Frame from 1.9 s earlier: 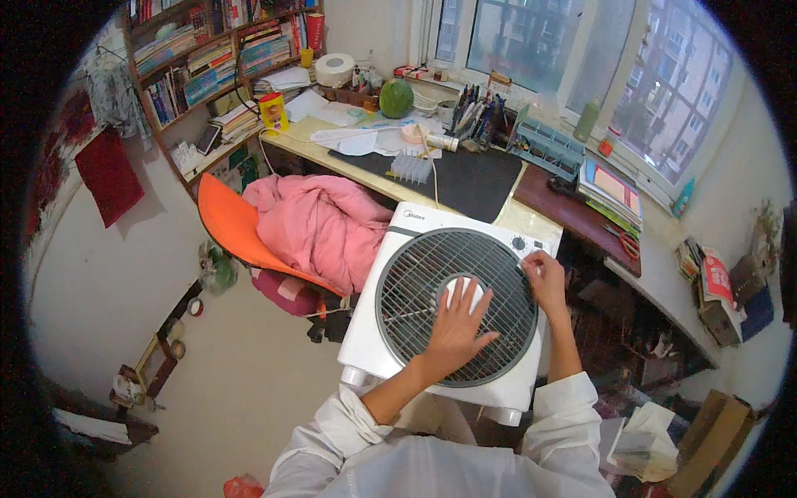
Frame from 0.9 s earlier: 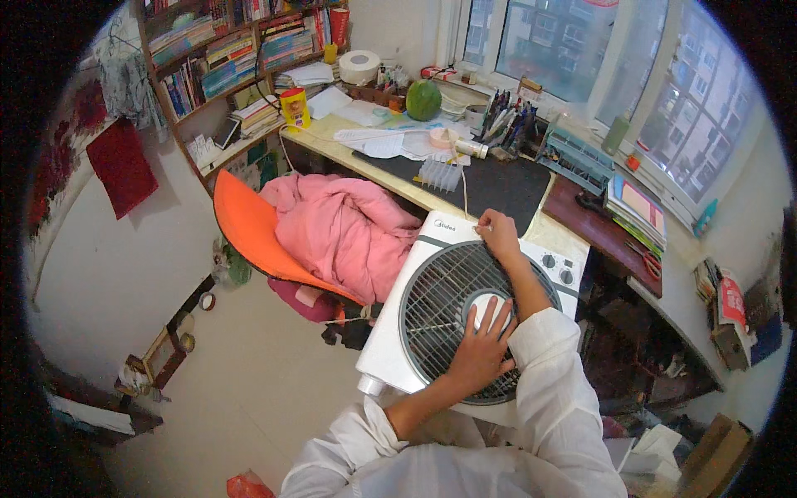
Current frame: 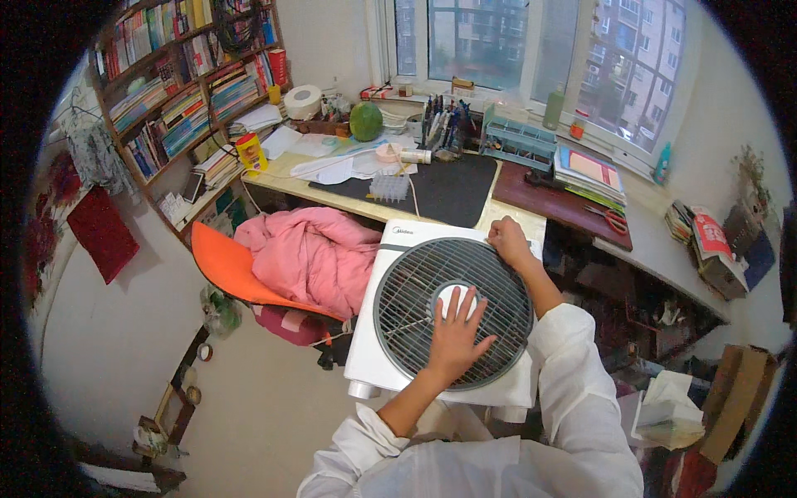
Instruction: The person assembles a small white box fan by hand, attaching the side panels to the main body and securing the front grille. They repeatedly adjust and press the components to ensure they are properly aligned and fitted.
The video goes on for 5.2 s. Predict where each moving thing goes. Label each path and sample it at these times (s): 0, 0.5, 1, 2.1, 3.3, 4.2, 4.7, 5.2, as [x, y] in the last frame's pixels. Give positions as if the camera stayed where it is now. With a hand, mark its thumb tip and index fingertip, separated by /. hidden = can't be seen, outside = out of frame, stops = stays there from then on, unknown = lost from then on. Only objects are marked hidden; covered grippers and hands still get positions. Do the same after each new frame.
white box fan with gray grille: [451, 309] [452, 307] [454, 311] [455, 310] [419, 302] [417, 308] [435, 317] [438, 324]
small folded white wipe: [488, 240] [515, 264] [532, 316] [530, 351] hidden hidden hidden hidden
left hand: [494, 338]/[484, 300] [490, 337]/[482, 300] [488, 336]/[480, 299] [489, 333]/[479, 297] [502, 339]/[496, 311] [437, 408]/[431, 383] outside [260, 483]/[257, 481]
right hand: [487, 240]/[493, 237] [518, 263]/[520, 262] [534, 318]/[539, 315] [531, 353]/[537, 347] [410, 348]/[405, 349] [429, 344]/[424, 345] [518, 349]/[512, 351] [520, 357]/[514, 355]

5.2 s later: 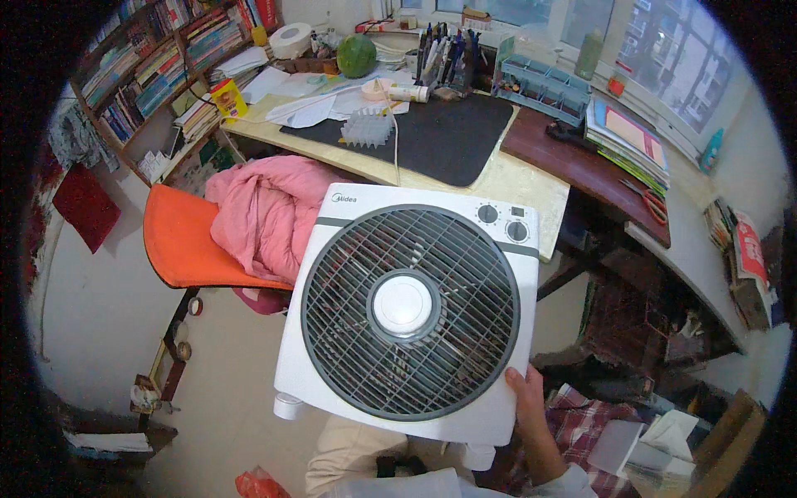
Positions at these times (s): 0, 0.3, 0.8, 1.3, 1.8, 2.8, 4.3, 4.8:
white box fan with gray grille: [407, 310] [407, 309] [414, 302] [428, 288] [421, 278] [391, 272] [433, 298] [423, 302]
left hand: [212, 463]/[211, 459] [213, 464]/[212, 461] [217, 487]/[215, 486] outside outside [339, 380]/[313, 365] [333, 341]/[309, 322] [325, 347]/[313, 327]
right hand: [506, 370]/[501, 361] [507, 366]/[501, 360] [515, 360]/[508, 358] [530, 345]/[516, 344] [417, 343]/[415, 342] [397, 334]/[400, 329] [534, 345]/[530, 345] [520, 353]/[515, 341]

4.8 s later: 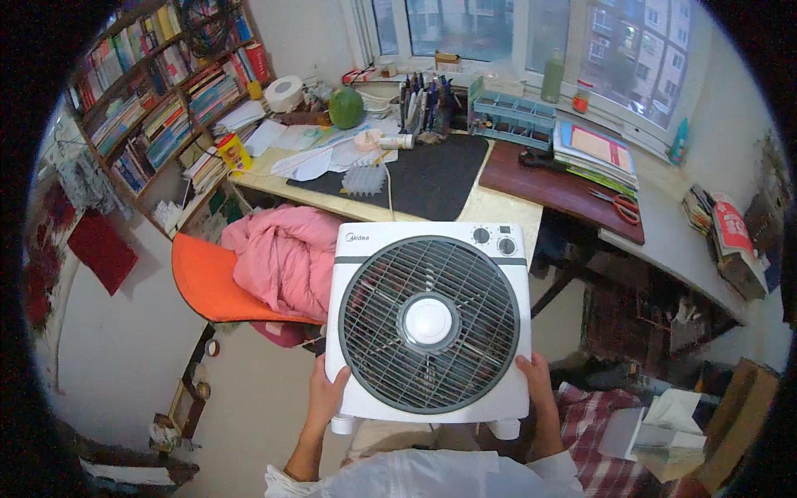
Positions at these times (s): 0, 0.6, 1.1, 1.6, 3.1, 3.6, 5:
small folded white wipe: hidden [563, 345] [518, 301] [496, 290] [511, 367] [515, 284] [504, 363]
left hand: [348, 370]/[336, 354] [352, 363]/[336, 345] [388, 357]/[361, 315] [461, 358]/[448, 306] unknown
right hand: [517, 357]/[512, 349] [554, 339]/[551, 335] [515, 302]/[520, 290] [501, 297]/[497, 288] [514, 378]/[512, 369] [519, 290]/[517, 284] [510, 365]/[509, 364]

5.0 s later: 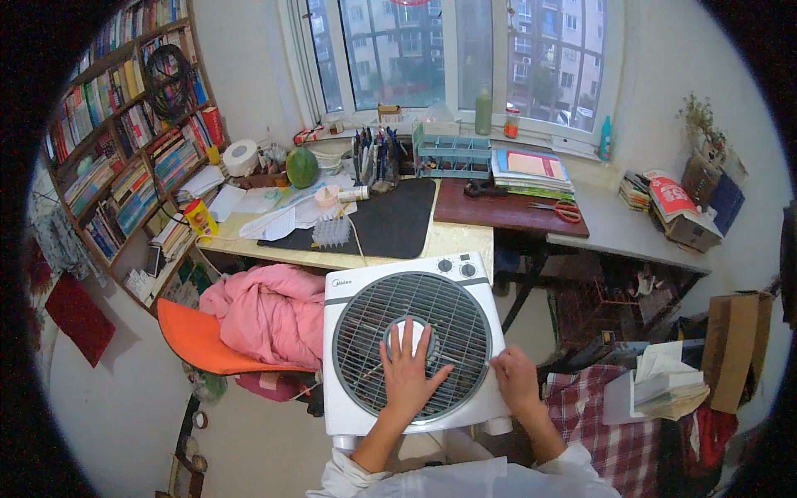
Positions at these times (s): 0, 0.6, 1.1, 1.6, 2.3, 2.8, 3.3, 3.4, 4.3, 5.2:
small folded white wipe: [489, 364] [467, 285] [496, 361] [492, 326] [494, 342] [478, 293] hidden hidden hidden hidden
left hand: [451, 368]/[427, 326] [450, 367]/[427, 327] [451, 366]/[432, 327] [488, 355]/[482, 308] [490, 347]/[476, 298] [493, 356]/[475, 296] [482, 338]/[474, 298] [484, 337]/[480, 303] [481, 332]/[481, 303] [488, 389]/[485, 345]
right hand: [495, 365]/[494, 363] [472, 287]/[472, 286] [501, 366]/[499, 362] [495, 329]/[493, 324] [498, 341]/[495, 339] [482, 295]/[481, 293] [494, 356]/[494, 354] [493, 372]/[492, 370] stops

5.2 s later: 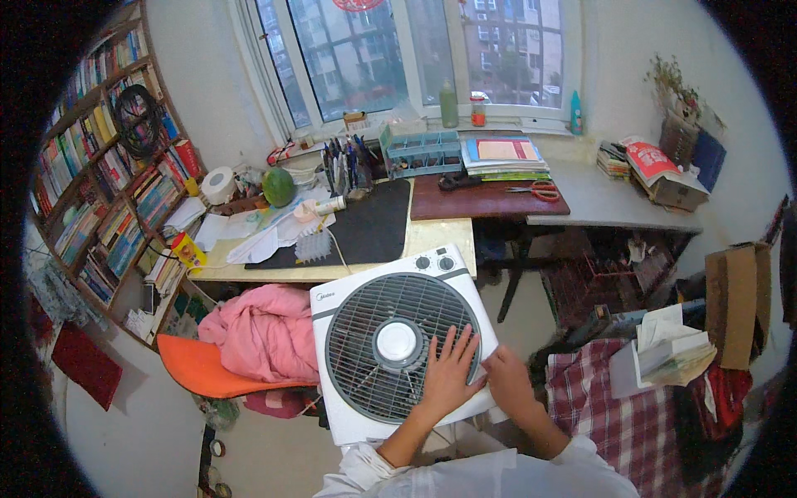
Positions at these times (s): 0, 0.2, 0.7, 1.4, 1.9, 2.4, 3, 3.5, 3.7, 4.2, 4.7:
right hand: [487, 367]/[488, 364] [488, 376]/[489, 373] [482, 322]/[480, 318] [483, 330]/[481, 328] [480, 374]/[480, 372] [480, 317]/[479, 314] [484, 358]/[485, 357] [480, 327]/[478, 323] [482, 365]/[481, 363] [473, 308]/[473, 303] [488, 355]/[488, 354]

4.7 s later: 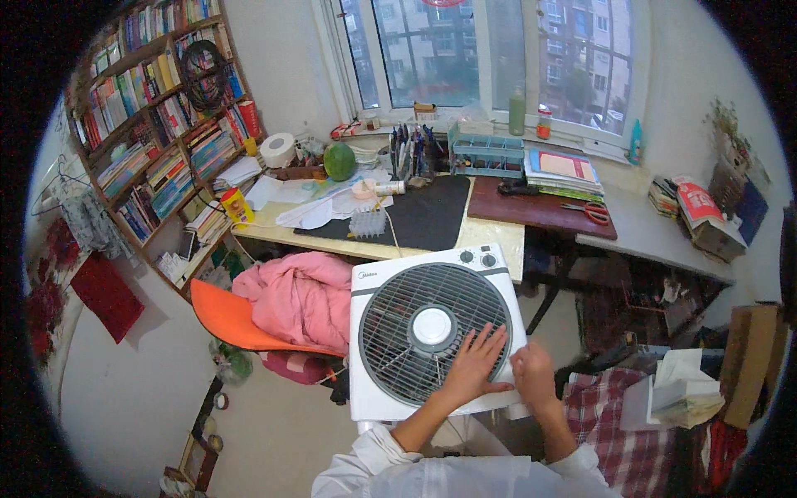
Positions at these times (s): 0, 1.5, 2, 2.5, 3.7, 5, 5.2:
small folded white wipe: hidden [511, 330] [510, 328] [531, 364] [443, 414] stops
left hand: [508, 387]/[504, 334] [508, 387]/[501, 333] [508, 388]/[499, 330] [500, 390]/[501, 350] [391, 423]/[366, 395] [382, 426]/[373, 406] [383, 417]/[374, 396]
right hand: [517, 358]/[517, 357] [515, 331]/[514, 330] [514, 328]/[514, 328] [524, 365]/[525, 361] [453, 415]/[447, 413] stops

